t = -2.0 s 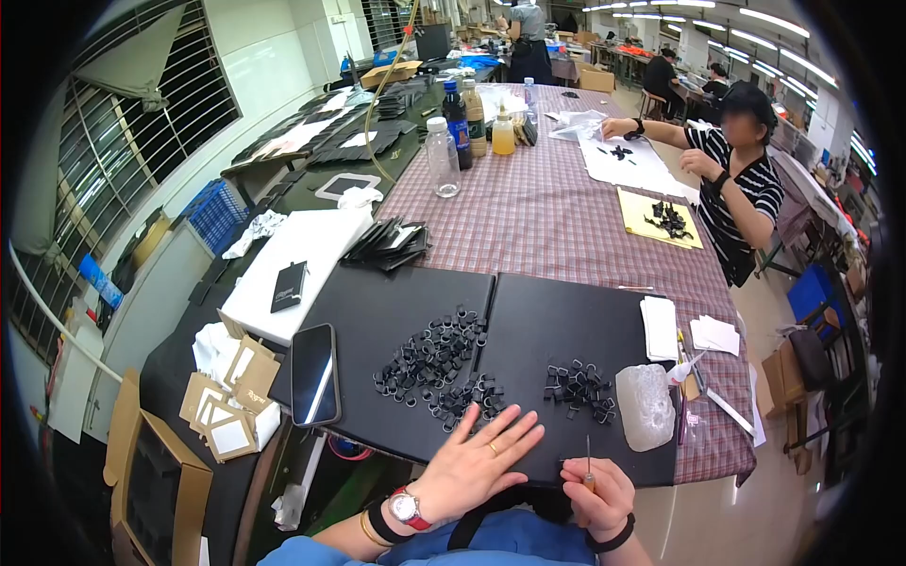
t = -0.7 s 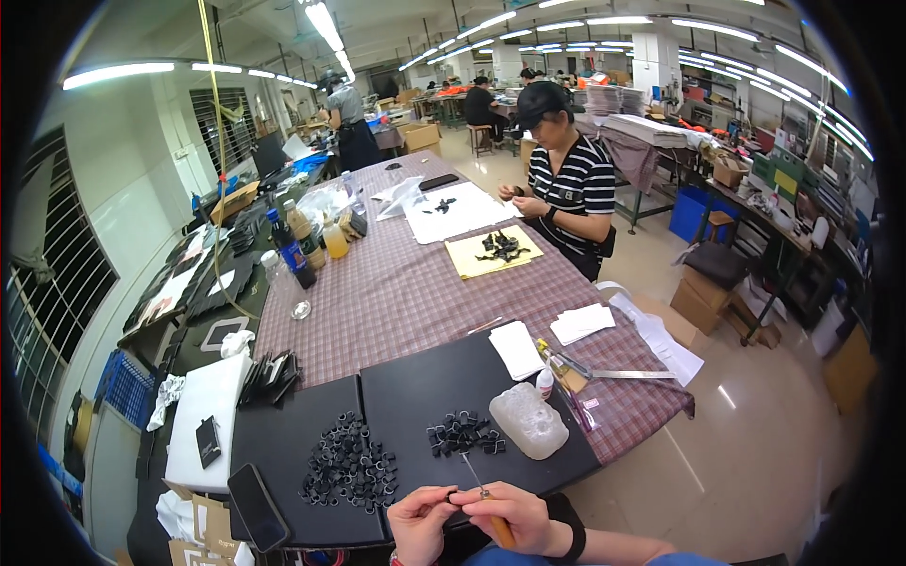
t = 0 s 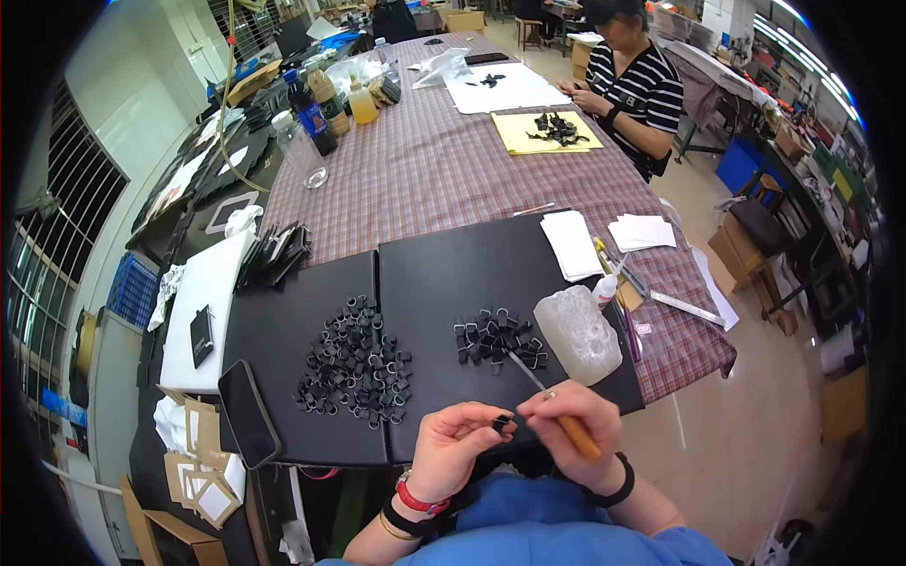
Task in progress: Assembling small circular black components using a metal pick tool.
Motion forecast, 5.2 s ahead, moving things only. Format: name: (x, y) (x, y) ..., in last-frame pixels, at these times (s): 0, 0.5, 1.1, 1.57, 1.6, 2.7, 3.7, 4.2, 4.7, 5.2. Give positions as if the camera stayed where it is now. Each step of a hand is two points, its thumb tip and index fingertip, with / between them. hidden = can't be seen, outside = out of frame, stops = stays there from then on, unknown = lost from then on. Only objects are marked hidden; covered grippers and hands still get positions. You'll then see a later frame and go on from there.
metal pick with wooden handle: (556, 405) (548, 428) (546, 409) (545, 428) (544, 427) (642, 371) (560, 437) (556, 436) (655, 370) (647, 391)
left hand: (488, 428)/(495, 411) (509, 439)/(506, 426) (508, 443)/(503, 432) (510, 444)/(514, 418) (510, 443)/(513, 418) (477, 423)/(487, 411) (489, 407)/(503, 404) (487, 414)/(500, 402) (487, 414)/(493, 420) (490, 413)/(496, 419)
right hand: (531, 417)/(536, 408) (520, 438)/(526, 431) (520, 428)/(530, 411) (517, 434)/(527, 429) (516, 436)/(526, 432) (626, 356)/(626, 359) (536, 444)/(545, 430) (530, 441)/(541, 426) (647, 340)/(637, 358) (631, 363)/(624, 377)

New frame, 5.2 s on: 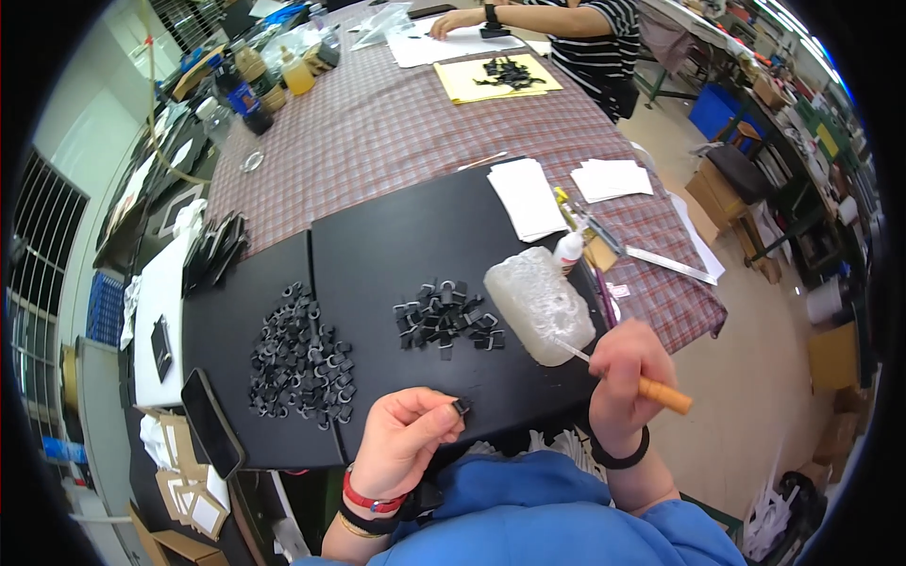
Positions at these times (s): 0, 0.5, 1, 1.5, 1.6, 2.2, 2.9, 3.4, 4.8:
metal pick with wooden handle: (623, 376) (530, 441) (529, 438) (638, 334) (628, 341) (556, 440) (568, 419) (527, 399) (527, 412)
small black loop: (462, 406) (461, 407) (459, 405) (456, 405) (456, 406) (464, 404) (467, 402) (476, 414) (490, 425)
left hand: (440, 408)/(448, 413) (445, 407)/(449, 418) (442, 405)/(449, 416) (435, 407)/(447, 409) (437, 406)/(449, 408) (444, 405)/(456, 410) (445, 413)/(458, 402) (468, 421)/(467, 408) (482, 432)/(478, 419)
right hand: (601, 343)/(594, 359) (499, 461)/(505, 437) (500, 452)/(504, 434) (623, 302)/(615, 321) (606, 310)/(604, 326) (527, 451)/(531, 430) (542, 465)/(531, 420) (487, 419)/(491, 402) (496, 424)/(505, 419)

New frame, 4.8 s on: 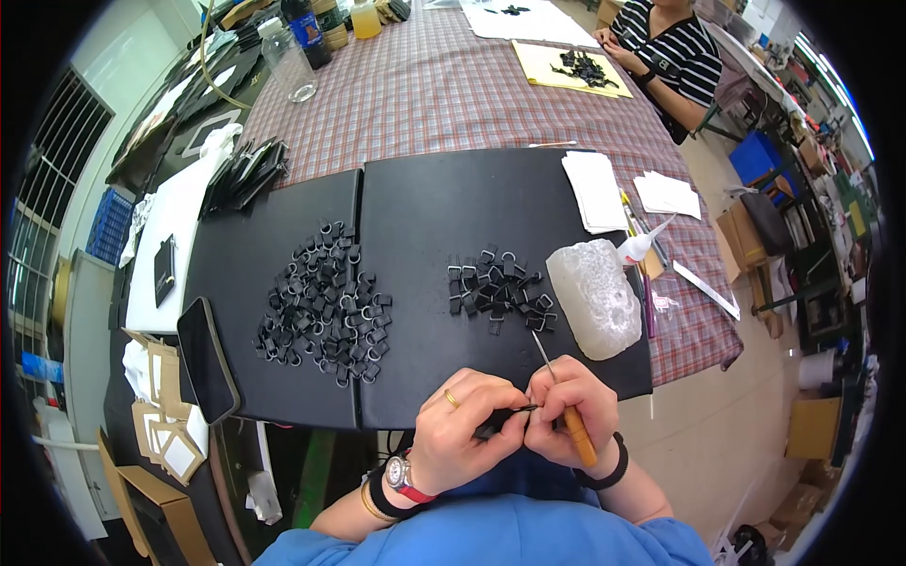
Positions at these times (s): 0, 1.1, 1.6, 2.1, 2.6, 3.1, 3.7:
metal pick with wooden handle: (565, 402) (555, 411) (544, 413) (553, 401) (552, 401) (556, 397) (532, 390)
small pile of open black loops: (498, 290) (498, 290) (498, 290) (498, 290) (503, 285) (530, 309) (516, 324)
left hand: (514, 415)/(517, 401) (512, 419)/(511, 406) (504, 421)/(507, 406) (344, 336)/(334, 302) (479, 242)/(474, 224) (508, 304)/(496, 278) (451, 373)/(458, 349)
right hand: (528, 409)/(545, 405) (519, 418)/(540, 419) (513, 417)/(532, 423) (514, 403)/(531, 407) (511, 409)/(532, 413) (518, 409)/(540, 410) (509, 392)/(515, 388)

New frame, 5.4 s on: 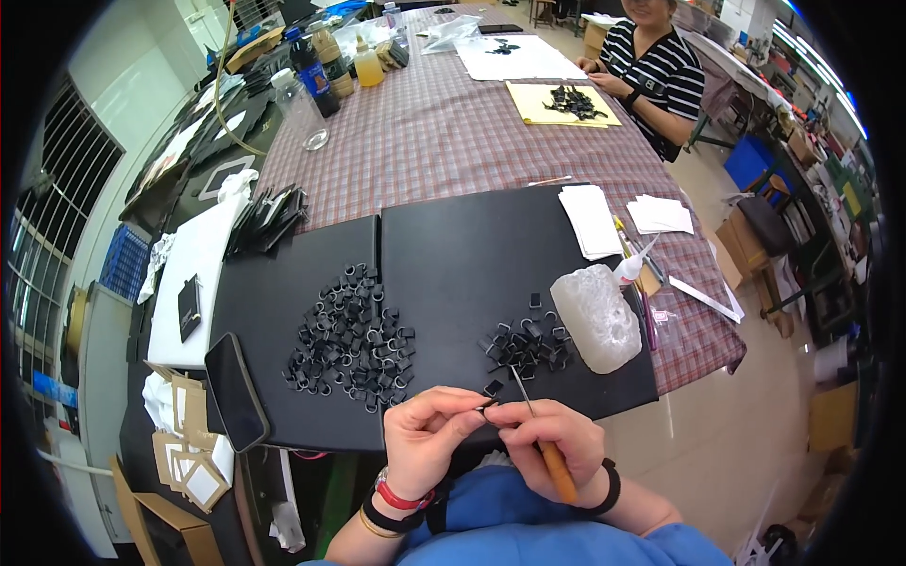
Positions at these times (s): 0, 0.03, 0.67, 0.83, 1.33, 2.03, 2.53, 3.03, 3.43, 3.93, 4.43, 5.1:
metal pick with wooden handle: (541, 436) (539, 433) (546, 413) (550, 410) (675, 354) (599, 446) (561, 455) (623, 415) (589, 431) (588, 440) (581, 436) (571, 442)
small black loop: (487, 405) (487, 409) (488, 414) (488, 411) (450, 412) (505, 411) (505, 413) (509, 414) (529, 432) (533, 437) (535, 443) (531, 449)
left hand: (479, 421)/(479, 402) (477, 421)/(477, 403) (478, 426)/(482, 401) (477, 422)/(481, 400) (443, 418)/(451, 407) (492, 414)/(508, 421) (487, 414)/(502, 425) (496, 421)/(514, 413) (525, 440)/(525, 415) (527, 447)/(523, 427) (529, 453)/(524, 429) (523, 451)/(523, 438)
right hand: (505, 433)/(518, 436) (507, 433)/(518, 433) (495, 427)/(514, 413) (510, 419)/(522, 401) (660, 337)/(645, 343) (573, 442)/(583, 433) (533, 450)/(541, 445) (596, 421)/(602, 403) (539, 441)/(561, 422) (539, 443)/(559, 432) (545, 439)/(564, 433) (534, 447)/(551, 442)

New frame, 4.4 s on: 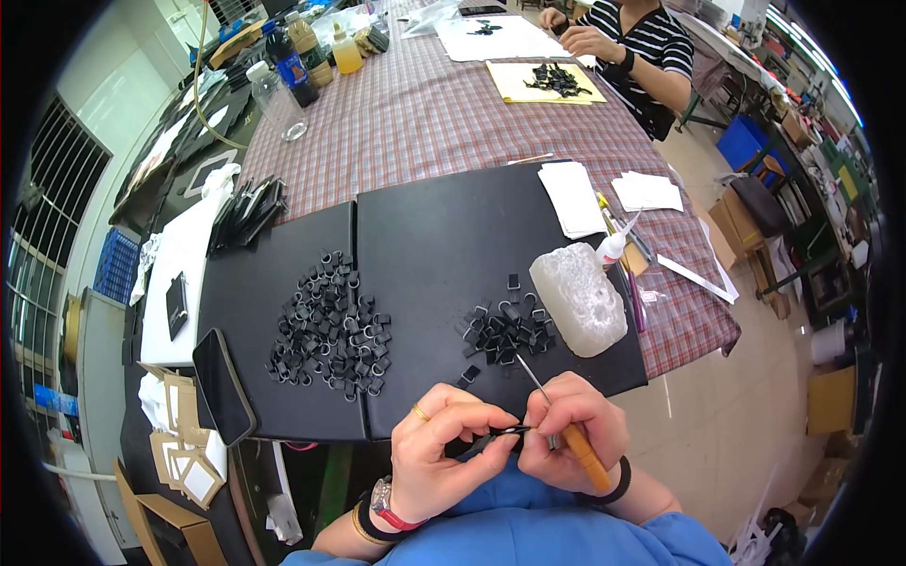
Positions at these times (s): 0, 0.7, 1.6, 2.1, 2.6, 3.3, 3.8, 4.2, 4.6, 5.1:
metal pick with wooden handle: (563, 423) (554, 429) (544, 438) (538, 443) (511, 432) (526, 387) (558, 403) (561, 421) (658, 359) (643, 341)
small black loop: (515, 430) (512, 436) hidden hidden (474, 440) hidden hidden hidden hidden hidden
small black loop: (469, 375) (469, 375) (469, 375) (469, 375) (469, 375) (472, 390) (496, 418) (507, 413) (493, 394) (489, 402)
left hand: (510, 440)/(504, 415) (505, 438)/(503, 425) (502, 436)/(501, 429) (505, 447)/(505, 443) (458, 429)/(455, 424) (421, 406)/(429, 384) (488, 425)/(496, 395) (494, 418)/(501, 401) (476, 396)/(487, 388) (469, 405)/(480, 398)
right hand: (526, 425)/(543, 420) (515, 434)/(531, 429) (513, 442)/(523, 442) (518, 452)/(532, 454) (487, 435)/(496, 431) (492, 385)/(505, 382) (512, 409)/(538, 398) (521, 415)/(540, 411) (650, 344)/(626, 340) (630, 312)/(617, 337)

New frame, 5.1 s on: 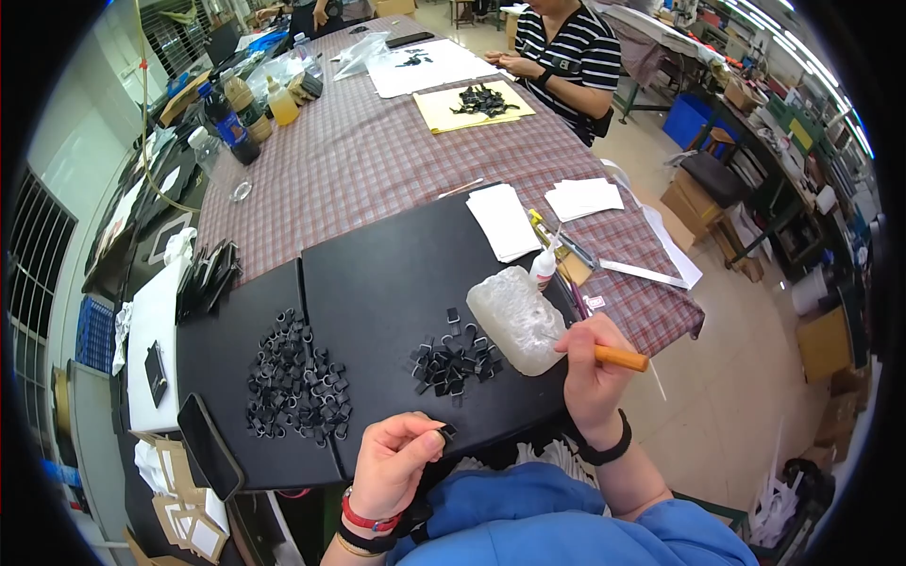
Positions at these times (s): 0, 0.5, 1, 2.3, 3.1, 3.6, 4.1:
metal pick with wooden handle: (592, 351) (511, 453) (499, 452) (508, 449) (514, 406) (515, 411) (505, 414)
small black loop: (446, 432) (444, 420) (442, 420) (444, 414) (456, 415) (465, 426) (473, 423)
left hand: (429, 437)/(439, 429) (427, 421)/(438, 433) (426, 419)/(435, 435) (425, 417)/(442, 422) (445, 420)/(453, 409) (464, 430)/(459, 420) (468, 426)/(463, 417)
right hand: (573, 326)/(565, 351) (485, 455)/(488, 444) (475, 452)/(481, 445) (483, 460)/(489, 441) (474, 421)/(481, 400) (479, 427)/(484, 415) (473, 426)/(486, 422)

